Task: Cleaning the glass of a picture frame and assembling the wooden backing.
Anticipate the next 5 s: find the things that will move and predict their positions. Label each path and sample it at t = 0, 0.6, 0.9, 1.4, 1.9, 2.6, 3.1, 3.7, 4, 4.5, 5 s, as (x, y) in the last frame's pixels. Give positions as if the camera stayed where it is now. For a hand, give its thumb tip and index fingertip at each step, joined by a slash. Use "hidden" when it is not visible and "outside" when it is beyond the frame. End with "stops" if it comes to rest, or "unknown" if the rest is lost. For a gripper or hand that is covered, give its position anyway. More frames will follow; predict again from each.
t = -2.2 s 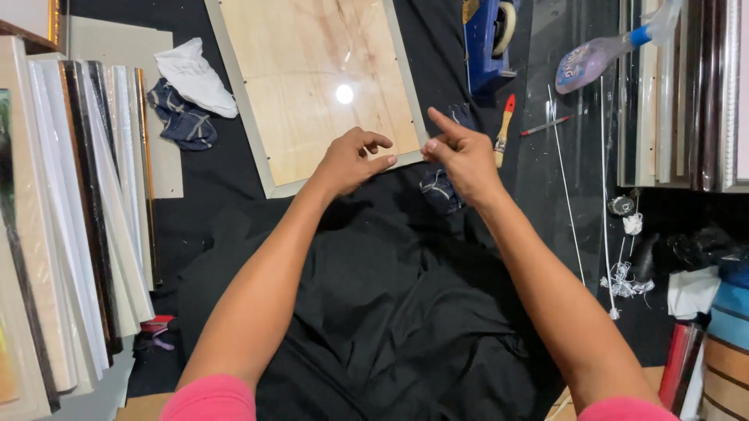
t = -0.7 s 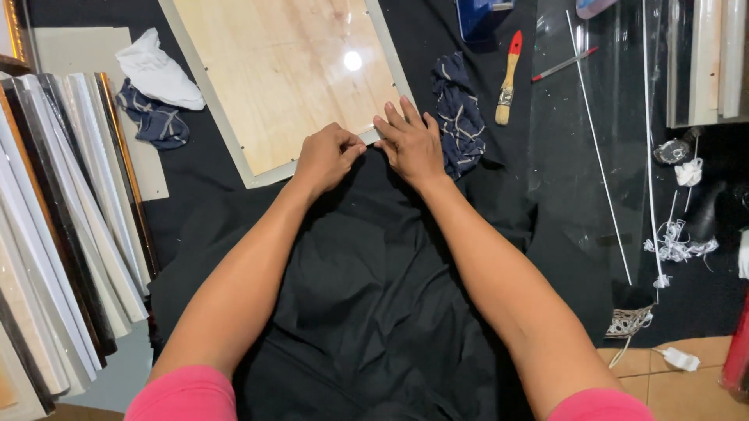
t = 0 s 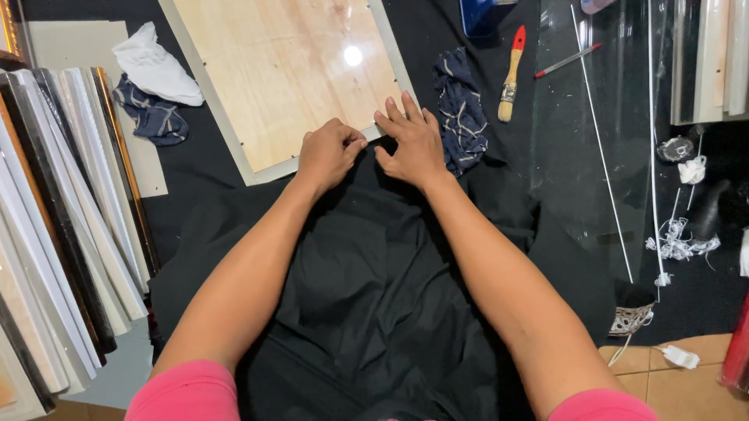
piece of clear tape: hidden hidden hidden hidden hidden hidden hidden (502, 10) (503, 10) (508, 42) (393, 121)
left hand: (364, 141)/(361, 143) (362, 138)/(358, 141) (361, 140)/(356, 142) (361, 139)/(325, 106) (357, 127)/(305, 79) (351, 157)/(322, 79) (349, 112)/(299, 48) (342, 97)/(289, 42) (337, 97)/(283, 45) (344, 98)/(299, 47) (380, 124)/(380, 104)
right hand: (372, 149)/(373, 116) (366, 144)/(374, 118) (365, 145)/(374, 118) (379, 144)/(373, 117) (429, 99)/(424, 82) (442, 89)/(442, 72) outside (511, 5)/(511, 4) (504, 13)/(509, 13) (508, 38)/(505, 47) (411, 108)/(416, 65)

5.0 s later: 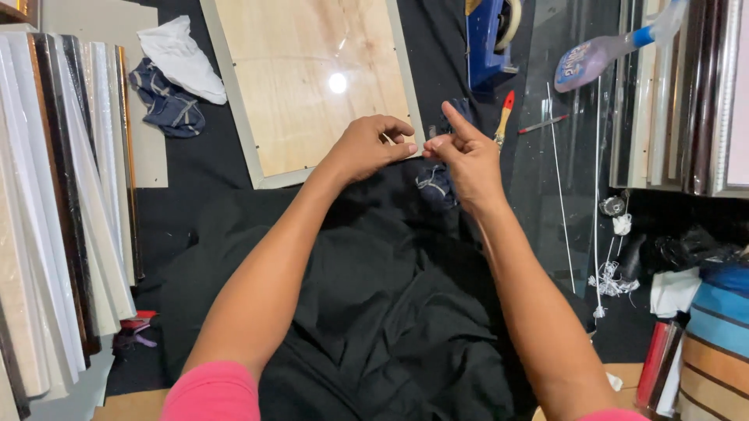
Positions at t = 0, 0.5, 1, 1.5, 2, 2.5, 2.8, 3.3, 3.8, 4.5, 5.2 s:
piece of clear tape: (420, 150) (390, 167) (355, 170) (345, 175) (348, 176) (345, 177) (346, 177) (344, 176) (347, 175) hidden hidden
left hand: (413, 150)/(410, 133) (393, 161)/(388, 160) (344, 178)/(340, 177) (342, 183)/(339, 183) (340, 182)/(340, 184) (341, 182)/(341, 182) (344, 181)/(341, 182) (338, 176)/(334, 185) (341, 172)/(322, 176) (336, 178)/(329, 165) (339, 179)/(329, 159)
right hand: (437, 141)/(446, 106) (396, 168)/(410, 129) (372, 173)/(362, 156) (351, 177)/(354, 156) (353, 179)/(355, 158) (348, 183)/(354, 158) (344, 180)/(352, 160) (344, 180)/(352, 161) (356, 184)/(354, 163) (387, 177)/(385, 151) (430, 158)/(436, 145)

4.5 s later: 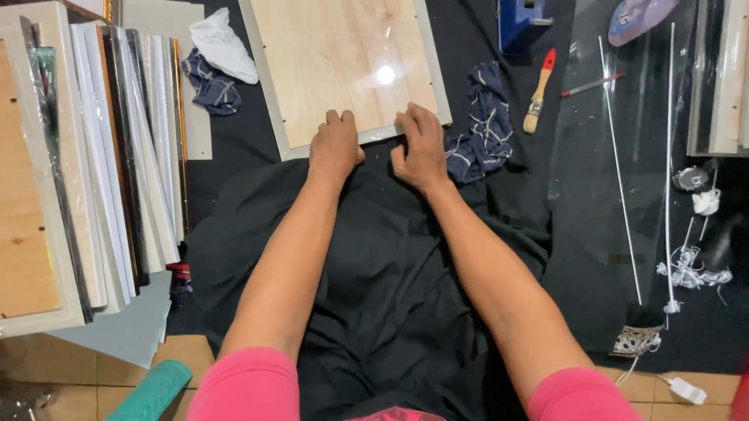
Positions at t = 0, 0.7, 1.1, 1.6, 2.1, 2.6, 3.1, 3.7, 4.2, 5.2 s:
grey picture frame with wooden backing: (337, 33) (337, 33) (337, 33) (337, 33) (337, 33) (337, 33) (341, 27) (337, 21) (367, 7) outside
left hand: (354, 146)/(345, 132) (357, 147)/(346, 127) (369, 150)/(350, 120) (382, 140)/(376, 122) (407, 128)/(390, 112) (365, 81)/(338, 69) (304, 56)/(257, 63) (272, 14)/(272, 42) outside outside
right hand: (402, 142)/(398, 114) (451, 123)/(458, 109) (445, 132)/(453, 112) (428, 109)/(452, 114) (430, 111)/(460, 120) (436, 116)/(463, 126) (424, 101)/(451, 93) (432, 76)/(453, 84) (437, 72)/(443, 73) (460, 75)/(490, 99)

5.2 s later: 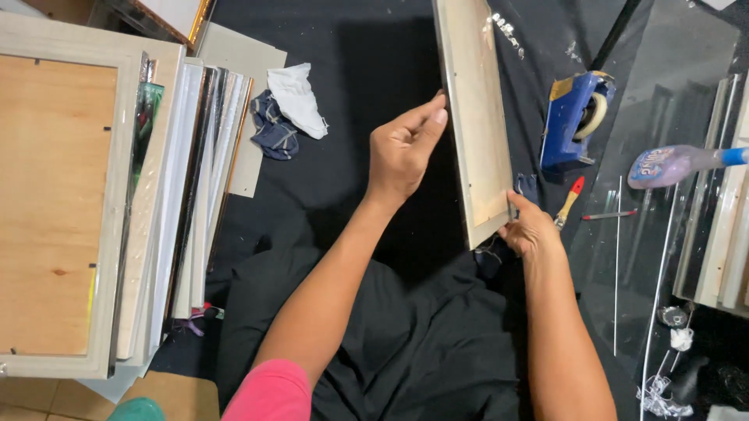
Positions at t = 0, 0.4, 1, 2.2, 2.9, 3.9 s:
grey picture frame with wooden backing: (477, 108) (452, 102) (439, 107) (458, 79) outside outside
left hand: (445, 115)/(443, 92) (392, 93)/(380, 94) (381, 104)/(354, 110) (374, 107)/(346, 97) (250, 78)/(238, 65) (276, 27)/outside
right hand: (508, 187)/(523, 209) (503, 186)/(516, 203) (516, 177)/(519, 184) (516, 142)/(554, 122) outside outside

